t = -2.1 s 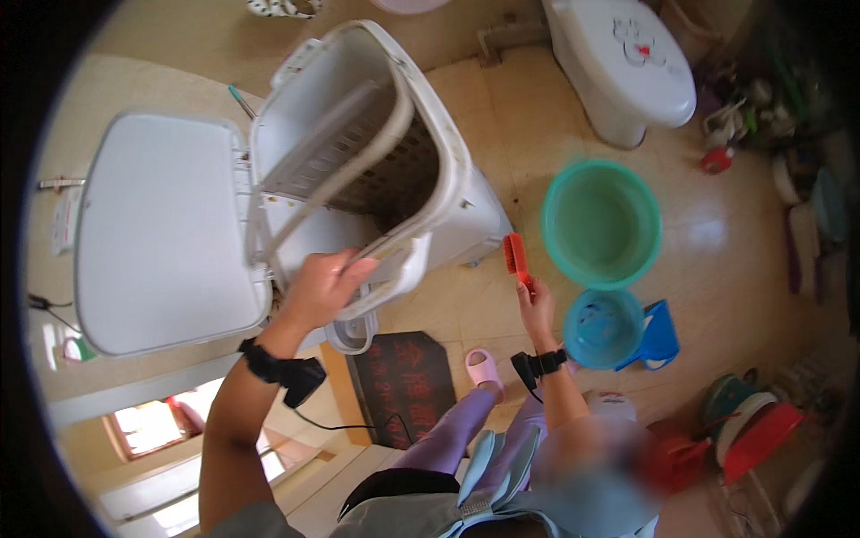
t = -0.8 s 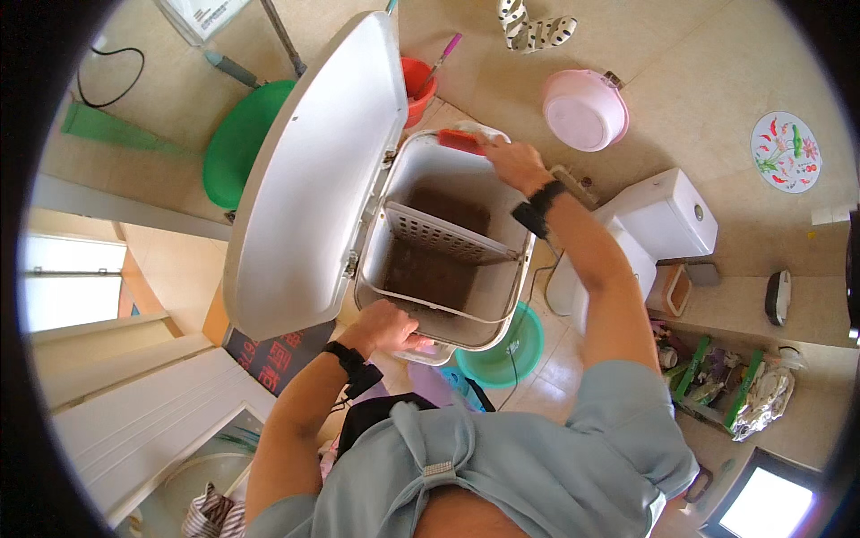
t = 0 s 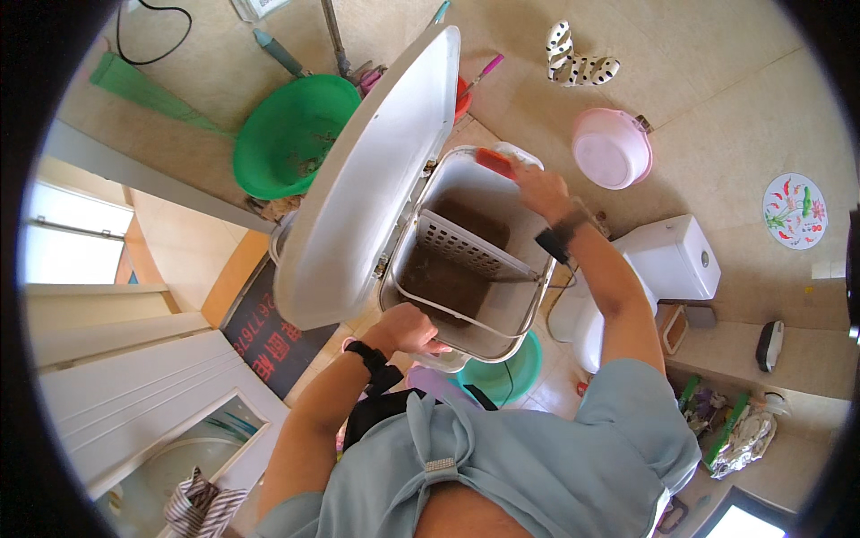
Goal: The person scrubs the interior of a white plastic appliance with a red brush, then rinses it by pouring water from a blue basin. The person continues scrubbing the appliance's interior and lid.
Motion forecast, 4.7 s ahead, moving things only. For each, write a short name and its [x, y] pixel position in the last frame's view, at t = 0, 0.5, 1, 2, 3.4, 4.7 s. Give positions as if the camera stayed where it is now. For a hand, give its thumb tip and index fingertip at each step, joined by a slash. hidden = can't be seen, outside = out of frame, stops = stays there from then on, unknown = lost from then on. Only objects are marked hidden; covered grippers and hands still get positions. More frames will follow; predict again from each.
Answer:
red scrub brush: [499, 164] [450, 144] [450, 143] [446, 85] [489, 145] [510, 148]
right hand: [523, 182]/[514, 158] [459, 161]/[456, 155] [456, 170]/[457, 149] [458, 129]/[448, 87] [493, 174]/[493, 147] [522, 159]/[527, 159]

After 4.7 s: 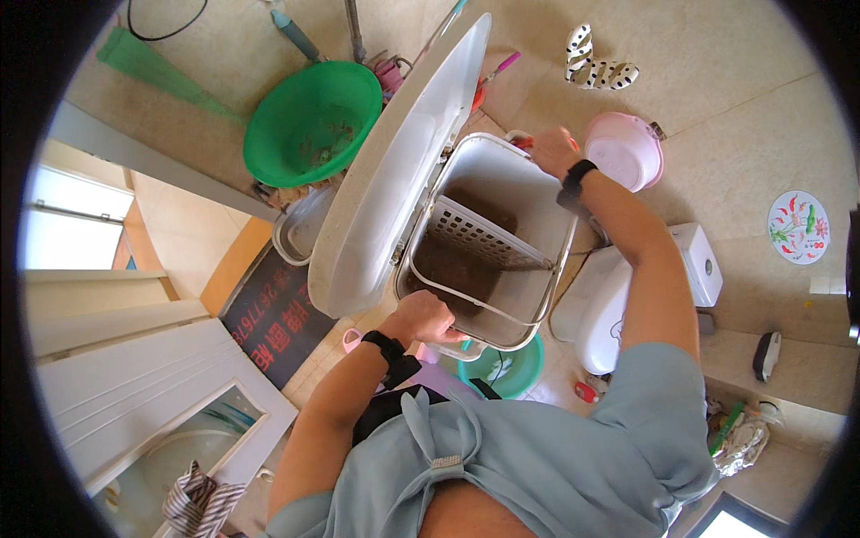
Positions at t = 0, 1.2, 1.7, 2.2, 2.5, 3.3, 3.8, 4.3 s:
white plastic lidded bin with divider: [481, 239] [457, 250] [435, 243] [436, 242] [438, 242] [442, 241] stops
red scrub brush: [525, 144] [559, 189] [553, 228] [527, 178] [535, 227] [553, 269] [545, 287] [555, 284]
left hand: [462, 341]/[435, 328] [394, 324]/[381, 305] [364, 262]/[366, 257] [383, 305]/[380, 305] [384, 300]/[378, 305] [386, 297]/[378, 302] [388, 295]/[381, 300] [391, 290]/[384, 297]
right hand: [538, 156]/[541, 157] [572, 204]/[575, 202] [570, 244]/[571, 242] [548, 201]/[539, 192] [548, 247]/[546, 240] [556, 293]/[558, 287] [565, 298]/[568, 295] [568, 298]/[574, 293]

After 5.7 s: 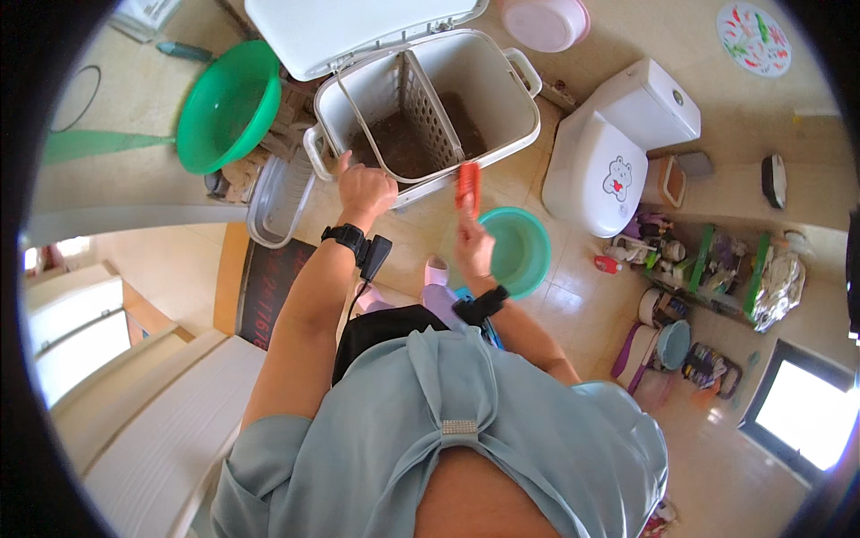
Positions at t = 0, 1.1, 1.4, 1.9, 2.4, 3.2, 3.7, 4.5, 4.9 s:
red scrub brush: [468, 190] [412, 207] [396, 213] [411, 229] [378, 214] [364, 171] [356, 151] [325, 132] [333, 147]
left hand: [384, 174]/[378, 187] [382, 163]/[396, 172] [377, 158]/[392, 159] [348, 170]/[367, 158] [353, 156]/[368, 151] [338, 153]/[342, 153] [350, 153]/[351, 156] [351, 178]/[353, 148] [351, 176]/[353, 150]
right hand: [466, 217]/[470, 194] [410, 241]/[412, 214] [409, 245]/[395, 218] [438, 258]/[418, 234] [392, 248]/[384, 220] [368, 200]/[368, 180] [362, 175]/[358, 155] [337, 166]/[330, 136] [345, 182]/[339, 156]

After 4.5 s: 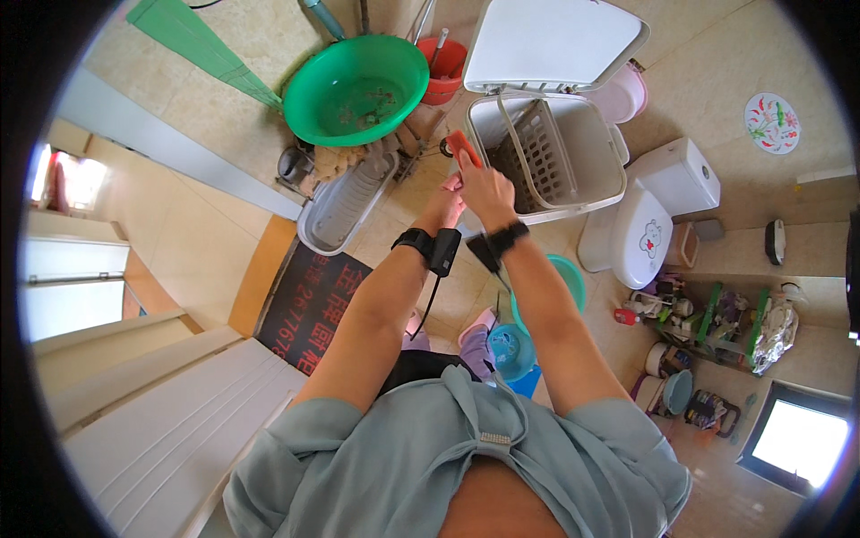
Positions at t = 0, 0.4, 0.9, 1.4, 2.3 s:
red scrub brush: [464, 149] [466, 166] [494, 208] [502, 169] [569, 133]
left hand: [467, 198]/[473, 171] [468, 196]/[472, 173] [460, 200]/[473, 173] [471, 184]/[472, 177] [578, 179]/[582, 176]
right hand: [468, 184]/[466, 154] [472, 200]/[468, 176] [493, 238]/[492, 210] [503, 199]/[504, 175] [584, 158]/[578, 148]

